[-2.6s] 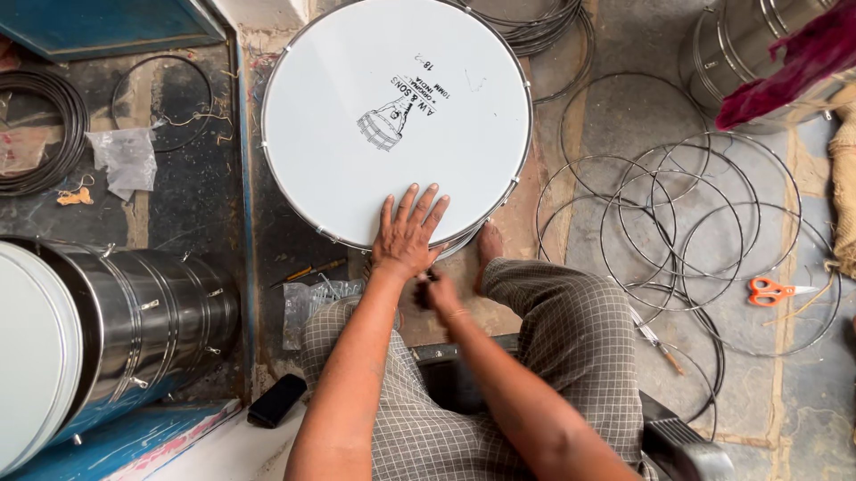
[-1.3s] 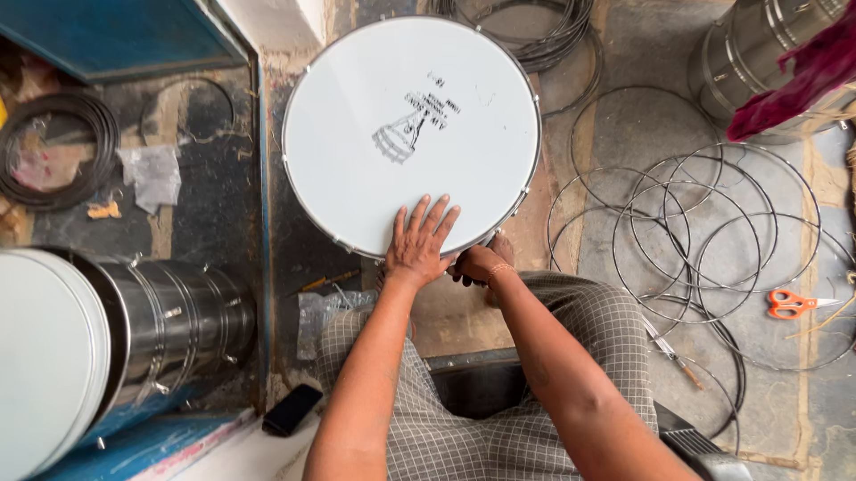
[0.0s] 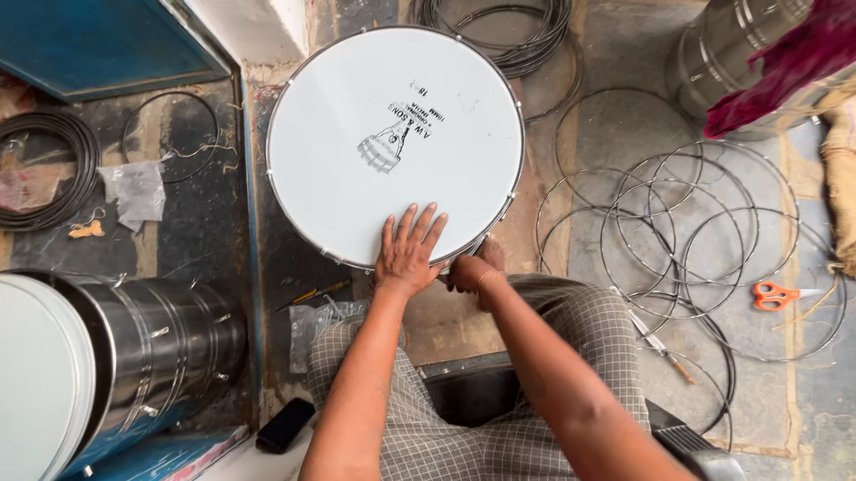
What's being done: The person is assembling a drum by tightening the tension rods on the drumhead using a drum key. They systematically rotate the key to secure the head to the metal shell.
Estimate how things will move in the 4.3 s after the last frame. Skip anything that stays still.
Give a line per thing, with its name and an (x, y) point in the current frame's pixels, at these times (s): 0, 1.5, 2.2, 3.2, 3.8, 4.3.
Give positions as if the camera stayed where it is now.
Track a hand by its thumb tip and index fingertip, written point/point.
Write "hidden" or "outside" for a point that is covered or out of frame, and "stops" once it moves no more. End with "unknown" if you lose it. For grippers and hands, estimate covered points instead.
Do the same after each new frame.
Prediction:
metal drum key wrench: (449, 277) (426, 298) (460, 268) (444, 282) (427, 297) (427, 295)
right hand: (448, 278)/(452, 285) (424, 302)/(420, 300) (448, 263)/(461, 273) (439, 280)/(435, 281) (421, 309)/(423, 302) (422, 282)/(417, 284)

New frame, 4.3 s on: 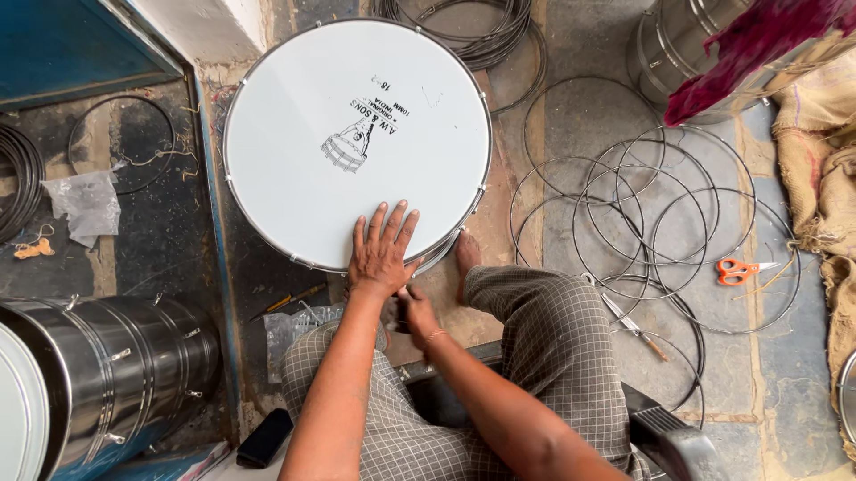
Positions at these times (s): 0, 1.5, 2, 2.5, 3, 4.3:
metal drum key wrench: (403, 299) (436, 299) (396, 302) (422, 273) (402, 302) (389, 310)
right hand: (397, 287)/(393, 289) (431, 298)/(427, 302) (389, 289)/(386, 281) (417, 279)/(416, 285) (403, 309)/(398, 306) (380, 293)/(375, 288)

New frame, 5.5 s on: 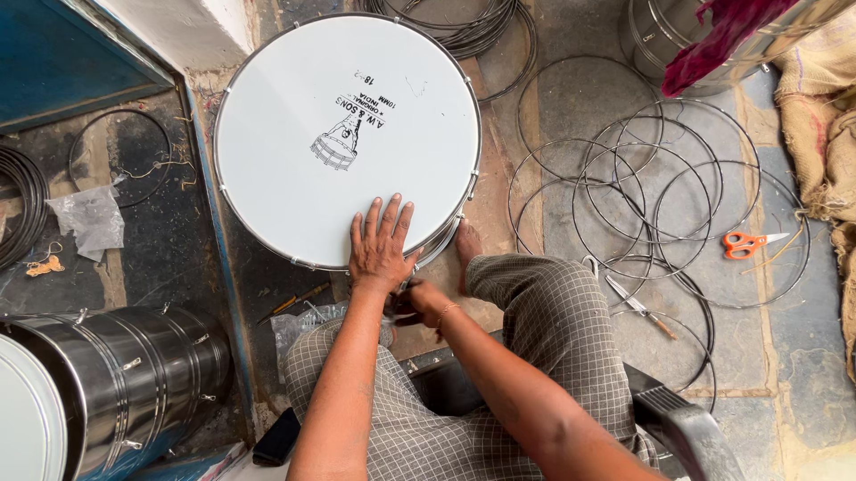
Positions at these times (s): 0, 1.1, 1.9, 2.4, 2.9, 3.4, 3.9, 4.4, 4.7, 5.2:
metal drum key wrench: (404, 294) (428, 286) (403, 297) (419, 285) (398, 297) (414, 272) (410, 298) (402, 297) (397, 297) (416, 263)
right hand: (398, 291)/(391, 291) (425, 298)/(422, 304) (401, 278)/(390, 277) (414, 294)/(413, 298) (392, 284)/(390, 280) (414, 278)/(409, 283) (403, 298)/(399, 302) (388, 268)/(380, 258) (392, 275)/(386, 271) (415, 285)/(425, 292)

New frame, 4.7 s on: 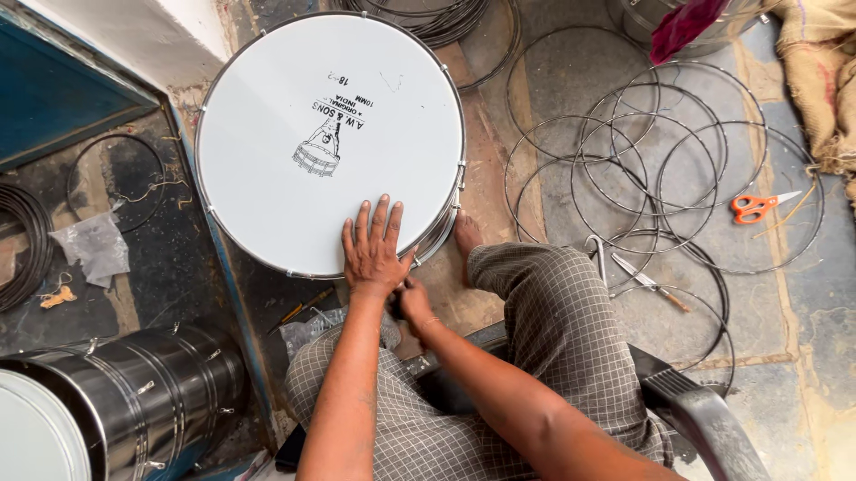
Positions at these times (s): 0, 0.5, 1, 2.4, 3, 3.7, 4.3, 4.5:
metal drum with white printed head: (329, 146) (329, 146) (329, 146) (329, 146) (329, 146) (341, 138) (337, 146) (346, 155)
metal drum key wrench: (399, 297) (415, 262) (399, 302) (395, 299) hidden hidden (452, 235) (430, 260)
left hand: (414, 249)/(398, 201) (412, 248)/(398, 201) (413, 252)/(397, 205) (413, 249)/(395, 202) (417, 244)/(398, 204) (276, 228)/(286, 242) (364, 234)/(355, 246) (413, 224)/(391, 222)
right hand: (391, 275)/(385, 272) (416, 284)/(426, 289) (387, 293)/(383, 288) (392, 282)/(391, 277) (432, 272)/(431, 271) (440, 197)/(448, 194) (455, 208)/(448, 199) (434, 268)/(431, 265)

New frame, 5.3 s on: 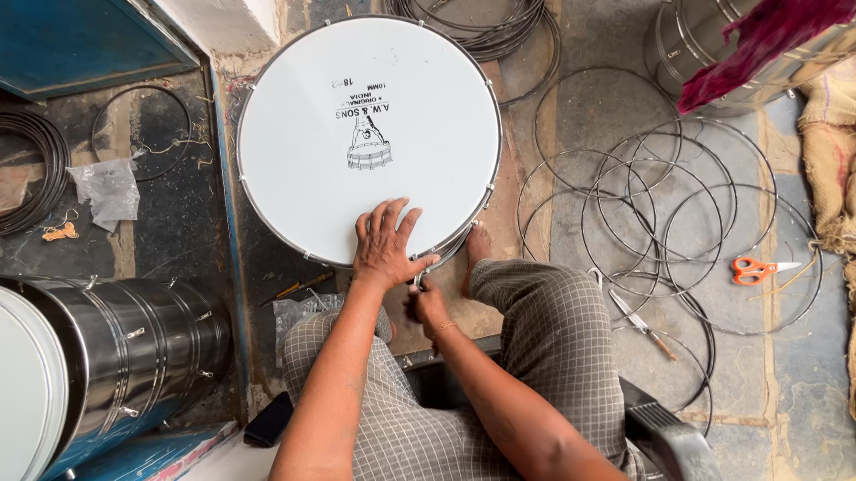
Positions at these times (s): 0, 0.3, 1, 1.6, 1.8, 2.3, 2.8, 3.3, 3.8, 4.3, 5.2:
metal drum key wrench: (415, 289) (446, 269) (406, 290) (429, 288) (437, 287) (420, 288) (460, 273) (412, 289) (465, 253) (412, 295) (410, 298)
left hand: (437, 263)/(416, 210) (440, 260)/(421, 208) (440, 256)/(421, 202) (442, 259)/(423, 207) (443, 256)/(426, 205) (443, 257)/(425, 204) (448, 254)/(430, 202) stops
right hand: (411, 286)/(407, 282) (451, 249)/(451, 240) (403, 276)/(398, 271) (452, 268)/(457, 265) (431, 301)/(433, 300) (414, 277)/(409, 276) (453, 271)/(464, 248) (411, 274)/(412, 270) (464, 255)/(472, 255) (413, 271)/(407, 270) (413, 268)/(406, 269)

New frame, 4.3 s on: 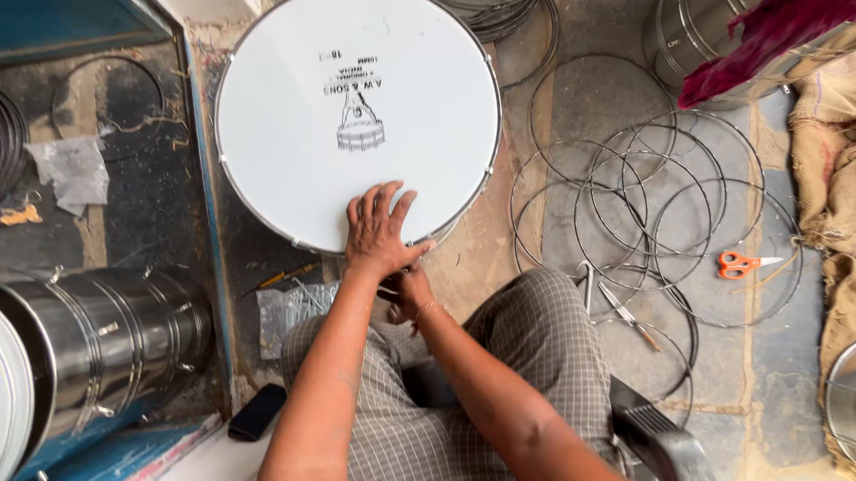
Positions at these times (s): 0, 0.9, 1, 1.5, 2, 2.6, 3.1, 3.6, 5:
metal drum key wrench: (392, 287) (389, 291) (394, 287) (417, 295) (387, 293) (385, 293) (384, 293) (404, 285) (410, 262)
right hand: (394, 263)/(387, 262) (394, 260)/(386, 260) (391, 266)/(390, 257) (412, 308)/(409, 304) (385, 278)/(386, 267) (422, 282)/(418, 281) (386, 270)/(373, 272) (395, 271)/(390, 270) (406, 266)/(405, 269)

